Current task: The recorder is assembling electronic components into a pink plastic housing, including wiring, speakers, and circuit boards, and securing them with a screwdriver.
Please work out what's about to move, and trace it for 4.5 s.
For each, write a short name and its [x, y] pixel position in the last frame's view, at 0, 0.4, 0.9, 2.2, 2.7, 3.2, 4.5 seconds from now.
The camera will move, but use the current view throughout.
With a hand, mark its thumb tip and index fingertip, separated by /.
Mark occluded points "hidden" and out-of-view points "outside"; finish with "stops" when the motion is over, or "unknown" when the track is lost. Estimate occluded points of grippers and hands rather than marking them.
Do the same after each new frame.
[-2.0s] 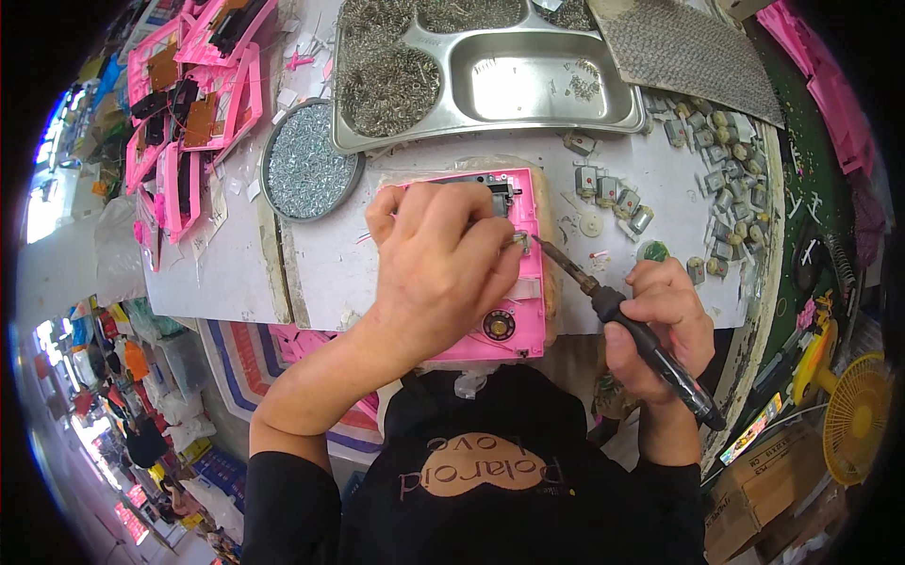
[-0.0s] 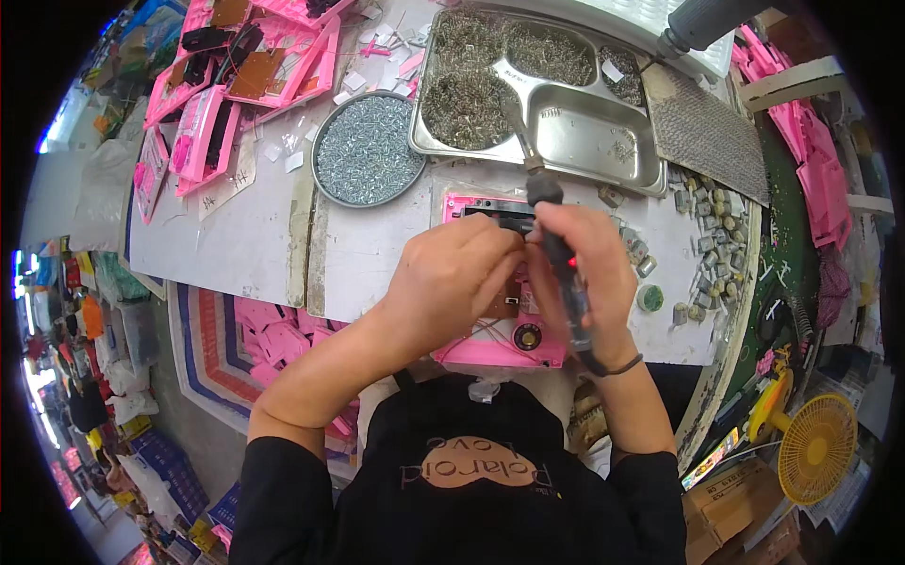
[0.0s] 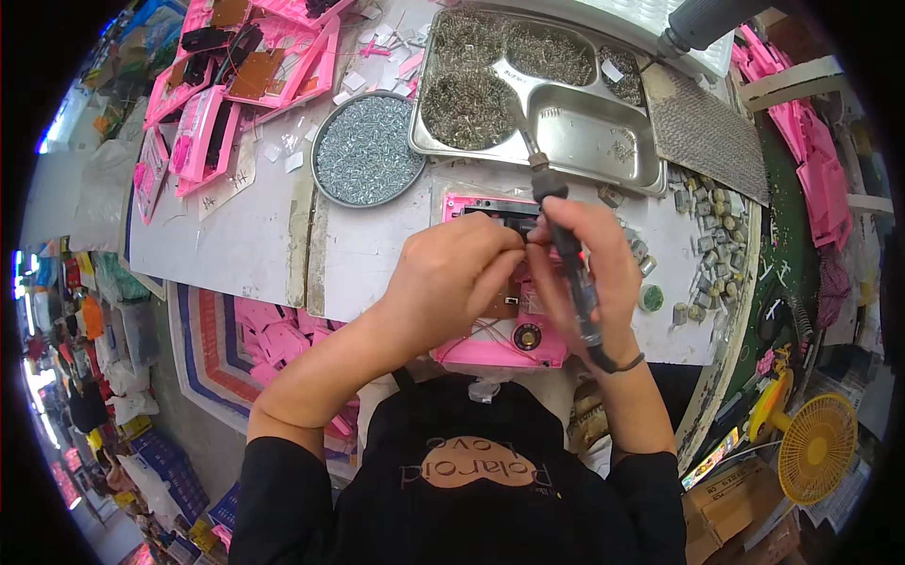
black soldering iron: [554, 206] [592, 220] [608, 328] [597, 316] [590, 310] [593, 311] [656, 327]
left hand: [510, 257]/[513, 245] [503, 249]/[495, 240] [503, 256]/[494, 251] [501, 252]/[491, 248] [503, 248]/[493, 247] [506, 252]/[494, 252] [513, 293]/[520, 273]
right hand: [535, 252]/[545, 203] [555, 262]/[586, 220] [593, 339]/[617, 319] [587, 326]/[601, 311] [582, 319]/[593, 305] [583, 320]/[596, 303] [645, 340]/[677, 327]

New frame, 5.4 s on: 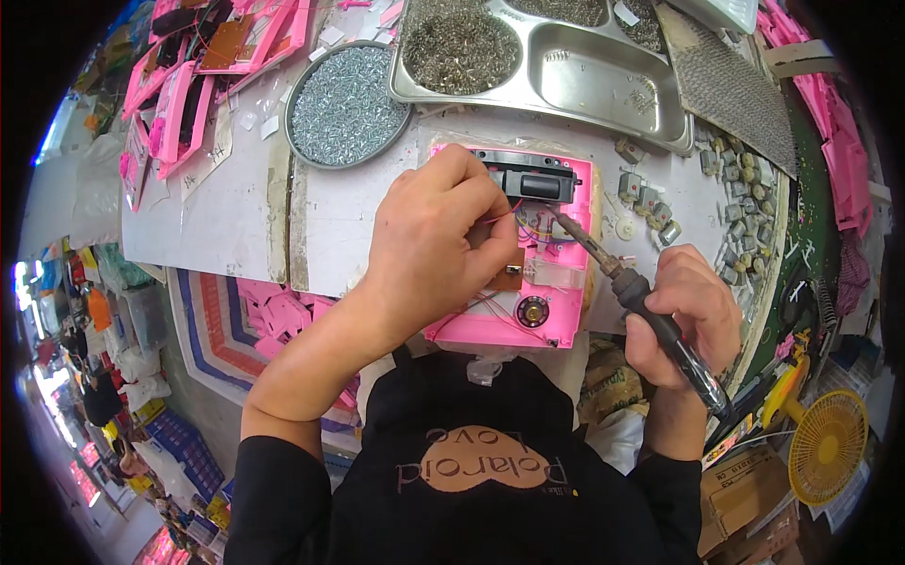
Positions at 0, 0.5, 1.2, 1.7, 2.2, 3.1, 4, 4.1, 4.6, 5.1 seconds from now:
black soldering iron: [641, 302] [611, 285] [611, 287] [645, 304] [655, 309] [666, 274] [628, 350] stops
left hand: [497, 218]/[489, 210] [504, 220]/[491, 219] [503, 213]/[491, 215] [504, 217]/[491, 220] [502, 217]/[490, 216] [541, 267]/[544, 256] [517, 293]/[527, 278] stops
right hand: [623, 312]/[656, 295] [597, 291]/[620, 275] [598, 293]/[622, 279] [629, 314]/[661, 301] [637, 316]/[673, 303] [636, 304]/[672, 261] [627, 363]/[629, 339] [626, 363]/[628, 338] [621, 365]/[625, 335] [626, 357]/[628, 330]

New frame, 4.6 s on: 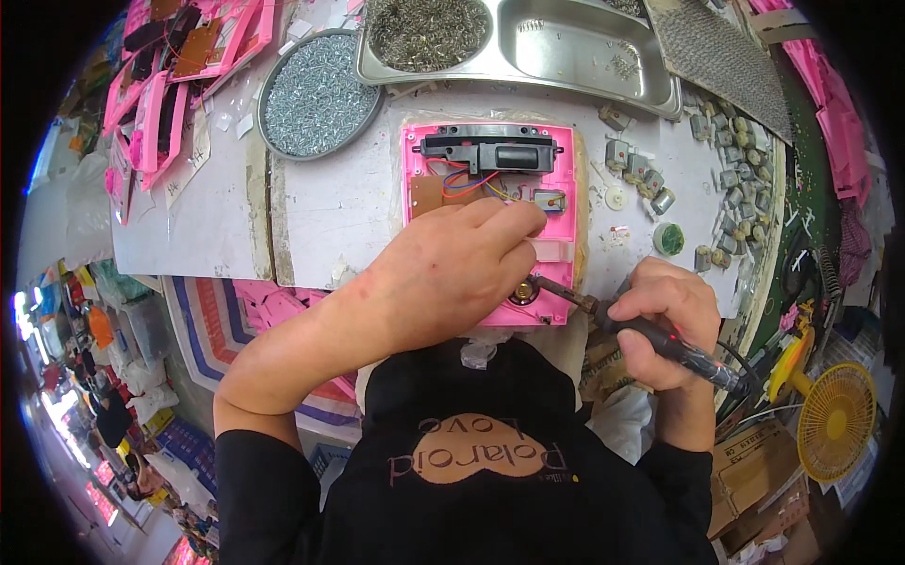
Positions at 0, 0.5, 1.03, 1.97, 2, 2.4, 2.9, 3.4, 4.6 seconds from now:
black soldering iron: [622, 322] [629, 320] [679, 328] [643, 328] [643, 328] [629, 327] [620, 326] [807, 357] hidden
left hand: [506, 274]/[513, 256] [502, 277]/[511, 258] [506, 273]/[521, 259] [510, 273]/[517, 263] [510, 273]/[517, 264] [507, 277]/[516, 263] [504, 277]/[515, 262] [489, 278]/[501, 262] [481, 271]/[513, 244]
right hand: [619, 342]/[622, 310] [624, 333]/[625, 305] [682, 344]/[687, 313] [641, 344]/[645, 316] [640, 343]/[643, 316] [626, 342]/[628, 314] [617, 344]/[623, 313] [816, 366]/[813, 365] [554, 203]/[584, 205]

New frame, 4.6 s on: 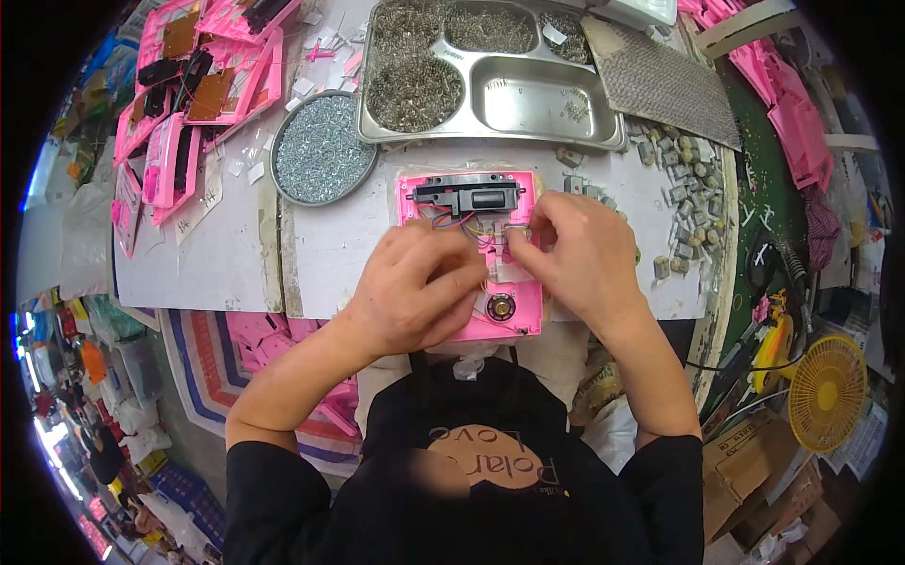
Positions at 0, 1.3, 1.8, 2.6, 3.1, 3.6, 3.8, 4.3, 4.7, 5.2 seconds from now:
pink plastic back cover: hidden hidden hidden [760, 90] [745, 176] [512, 234] [483, 243] [481, 248] stops
left hand: [465, 294]/[489, 268] [499, 274]/[517, 231] [490, 274]/[505, 237] [478, 236]/[476, 219] [494, 208]/[510, 145] [468, 279]/[417, 175] [446, 284]/[403, 198] [438, 291]/[403, 207] [441, 296]/[402, 219] [435, 316]/[412, 261]
right hand: [521, 233]/[547, 232] [539, 231]/[546, 238] [554, 219]/[562, 227] [767, 95]/[781, 93] [774, 257]/[779, 202] [560, 304]/[589, 229] [540, 308]/[562, 229] [547, 319]/[560, 237] [541, 314]/[541, 231] [536, 307]/[522, 233]

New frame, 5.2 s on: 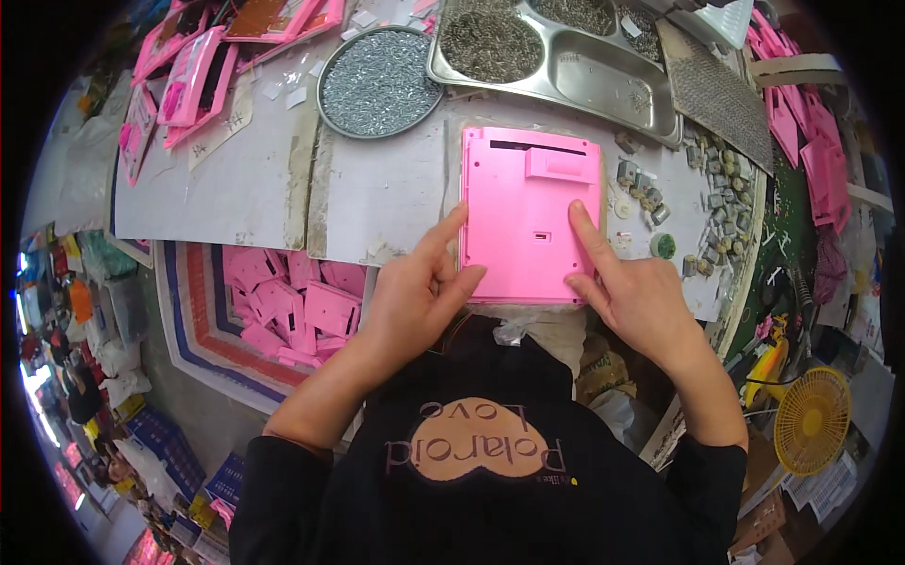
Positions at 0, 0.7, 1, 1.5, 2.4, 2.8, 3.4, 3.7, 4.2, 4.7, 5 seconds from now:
pink plastic back cover: [529, 216] [539, 198] [537, 198] [536, 198] [530, 211] stops
left hand: [474, 274]/[458, 213] [472, 306]/[465, 312] [477, 301]/[463, 312] [476, 322]/[464, 318] [387, 98]/[373, 99] [470, 158]/[454, 155] [482, 164]/[463, 156] [359, 97]/[349, 93] [351, 81]/[335, 83] [345, 82]/[343, 78] [559, 269]/[566, 261]
right hand: [575, 280]/[575, 205] [498, 299]/[476, 282] [499, 296]/[476, 283] [494, 287]/[450, 256] [390, 72]/[396, 63] [497, 51]/[503, 40] [596, 134]/[601, 137] [435, 75]/[438, 64] [377, 49]/[379, 42] [634, 207]/[632, 199] [624, 225]/[621, 212]

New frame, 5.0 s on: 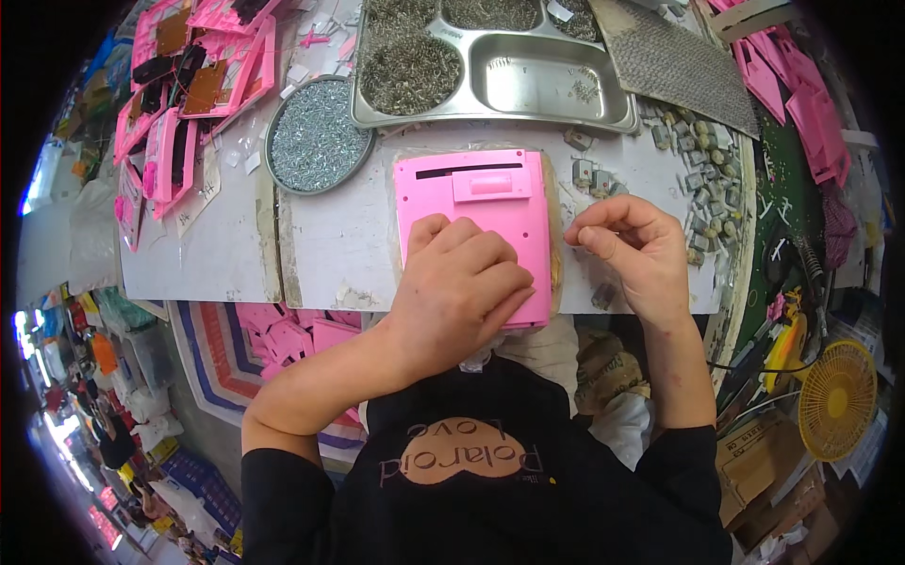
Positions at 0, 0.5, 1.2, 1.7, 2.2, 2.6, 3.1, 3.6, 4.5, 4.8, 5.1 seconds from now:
gray electric screwdriver: hidden hidden hidden outside [633, 308] [590, 275] [661, 128] [697, 401] [643, 383] [660, 356] [610, 388]
left hand: [516, 293]/[518, 285] [311, 159]/[298, 150] [300, 139]/[296, 140] [459, 278]/[460, 268] [483, 282]/[484, 276] [472, 266]/[465, 262] [327, 134]/[316, 126] [449, 258]/[447, 245] [502, 304]/[500, 295] [500, 302]/[493, 297] [486, 285]/[488, 268]
right hand: [580, 235]/[575, 222] [533, 249]/[535, 236] [540, 247]/[544, 209] unknown

